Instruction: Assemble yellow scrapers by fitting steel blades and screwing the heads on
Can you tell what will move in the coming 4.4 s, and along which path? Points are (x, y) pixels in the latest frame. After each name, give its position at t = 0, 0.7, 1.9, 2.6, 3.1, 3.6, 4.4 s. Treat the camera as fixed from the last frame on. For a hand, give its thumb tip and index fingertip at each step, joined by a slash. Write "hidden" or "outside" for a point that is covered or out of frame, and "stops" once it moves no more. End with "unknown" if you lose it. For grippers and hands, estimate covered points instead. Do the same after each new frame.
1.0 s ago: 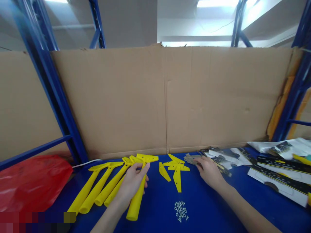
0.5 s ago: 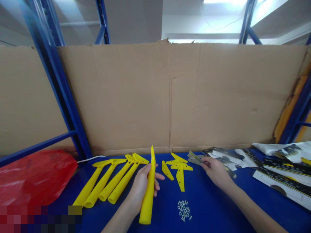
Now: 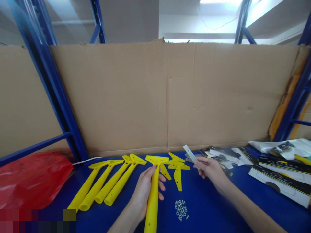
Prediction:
yellow scraper handle: (154, 193) (168, 195) (177, 194) (179, 195) (188, 190) (194, 190) (192, 192)
steel scraper blade: (191, 155) (182, 159) (170, 165) (173, 164) (179, 159) (183, 157) (180, 160)
yellow scraper clamp plate: (165, 172) (165, 172) (165, 172) (165, 172) (165, 172) (160, 168) (152, 162)
left hand: (157, 165)/(160, 169) (169, 165)/(169, 167) (167, 160)/(170, 165) (166, 161)/(169, 165) (163, 160)/(166, 165) (160, 176)/(164, 175) (150, 159)/(151, 160)
right hand: (192, 159)/(190, 159) (188, 164)/(185, 163) (177, 164)/(176, 164) (174, 168)/(171, 175) (181, 166)/(181, 171) (185, 163)/(184, 168) (182, 168)/(182, 172)

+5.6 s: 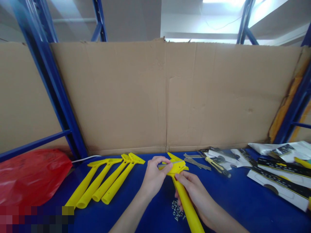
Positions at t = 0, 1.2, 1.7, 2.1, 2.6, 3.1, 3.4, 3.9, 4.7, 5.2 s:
yellow scraper handle: (184, 197) (191, 196) (190, 197) (191, 197) (191, 197) (189, 198) (188, 198) (188, 197) (191, 198) (191, 198)
small steel nut: hidden hidden hidden (173, 206) (175, 200) (166, 169) (167, 169) (168, 170) (169, 171) hidden
left hand: (171, 164)/(171, 163) (168, 178)/(168, 184) (172, 203)/(177, 206) (170, 207)/(175, 208) (173, 200)/(174, 200) (165, 167)/(166, 169) (167, 168)/(167, 170) (169, 171)/(165, 165) (161, 165)/(161, 163) (165, 176)/(169, 162)

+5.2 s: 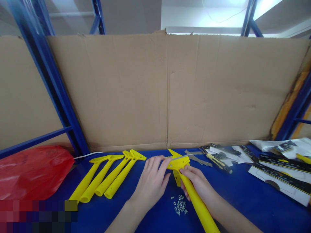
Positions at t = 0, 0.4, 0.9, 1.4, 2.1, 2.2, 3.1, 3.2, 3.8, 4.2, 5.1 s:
yellow scraper handle: (192, 193) (193, 193) (198, 191) (201, 190) (177, 147) (172, 146) (161, 148) (162, 148) (170, 148) (175, 149) (178, 149)
steel scraper blade: (177, 158) (175, 161) (177, 159) (176, 159) hidden hidden (170, 164) (171, 165) hidden hidden hidden
small steel screw: (173, 197) (173, 197) (173, 197) (173, 197) (173, 197) (173, 197) (170, 185) (171, 180) (171, 174) (171, 174) hidden
left hand: (166, 171)/(171, 159) (167, 172)/(173, 167) (169, 169)/(173, 166) (167, 169)/(172, 166) (167, 167)/(169, 169) (166, 166)/(167, 168) (167, 165)/(166, 165) (168, 167)/(166, 166) (176, 174)/(173, 172) (179, 175)/(176, 175) (178, 175)/(176, 173)
right hand: (179, 168)/(181, 173) (179, 167)/(178, 174) (180, 164)/(179, 176) (182, 162)/(182, 181) (176, 170)/(174, 174) (171, 180)/(172, 182) (171, 184)/(171, 190) (171, 179)/(172, 185) (173, 174)/(169, 175) (174, 173)/(169, 178) (175, 172)/(173, 178)

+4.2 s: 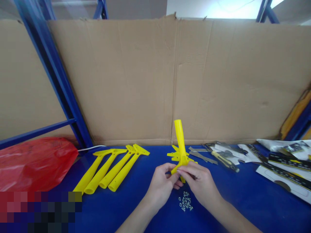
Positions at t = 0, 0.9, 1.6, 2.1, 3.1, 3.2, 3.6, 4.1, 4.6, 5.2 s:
right hand: (180, 169)/(175, 173) (180, 168)/(179, 174) (181, 169)/(179, 175) (181, 170)/(179, 176) (180, 168)/(181, 174) stops

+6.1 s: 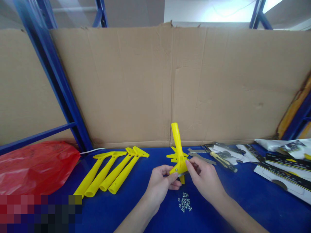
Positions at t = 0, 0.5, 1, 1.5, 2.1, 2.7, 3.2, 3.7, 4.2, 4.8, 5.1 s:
yellow scraper handle: (178, 147) (177, 146) (177, 146) (175, 146) stops
steel scraper blade: (183, 174) (186, 171) (185, 171) (183, 169) (179, 167) (178, 168) stops
small steel screw: (176, 170) (176, 170) (175, 169) (174, 168) stops
yellow and black screwdriver: (220, 159) (219, 158) (218, 157) (221, 158) (205, 158) (202, 168) (201, 168) (201, 167) stops
left hand: (179, 173)/(177, 170) (178, 173)/(177, 169) (176, 172)/(175, 169) (175, 170)/(174, 167) (172, 169)/(173, 166) (173, 168)/(173, 166) (175, 169)/(174, 166) (174, 169)/(174, 166) (175, 168)/(174, 166) (177, 168)/(174, 167) (173, 169)/(174, 166)
right hand: (187, 161)/(188, 170) (215, 150)/(213, 151) (219, 159)/(217, 157) (226, 161)/(221, 156) (212, 153)/(215, 147) (210, 163)/(213, 160) (208, 162)/(210, 162) (208, 161)/(211, 160) (208, 159)/(211, 159) stops

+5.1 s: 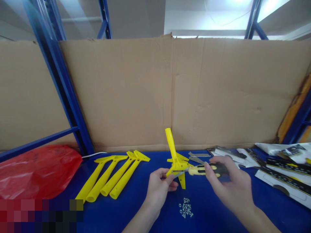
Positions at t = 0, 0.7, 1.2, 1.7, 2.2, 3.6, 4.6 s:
yellow scraper handle: (173, 151) (173, 150) (170, 149) (167, 150) (170, 149) (168, 149) (167, 150)
steel scraper blade: (179, 174) (178, 174) (175, 172) (172, 171) stops
small steel screw: (172, 172) (172, 172) (168, 170) (166, 169) stops
yellow and black screwdriver: (200, 170) (200, 171) (196, 173) (193, 169) (194, 171) (191, 176) (190, 171)
left hand: (173, 173)/(174, 171) (173, 174)/(173, 171) (170, 173)/(170, 170) (167, 171)/(168, 169) stops
right hand: (207, 162)/(210, 163) (207, 159)/(208, 159) (203, 164)/(202, 160) (202, 167)/(201, 156) (202, 164)/(200, 155) (200, 176)/(195, 163) (202, 172)/(196, 157)

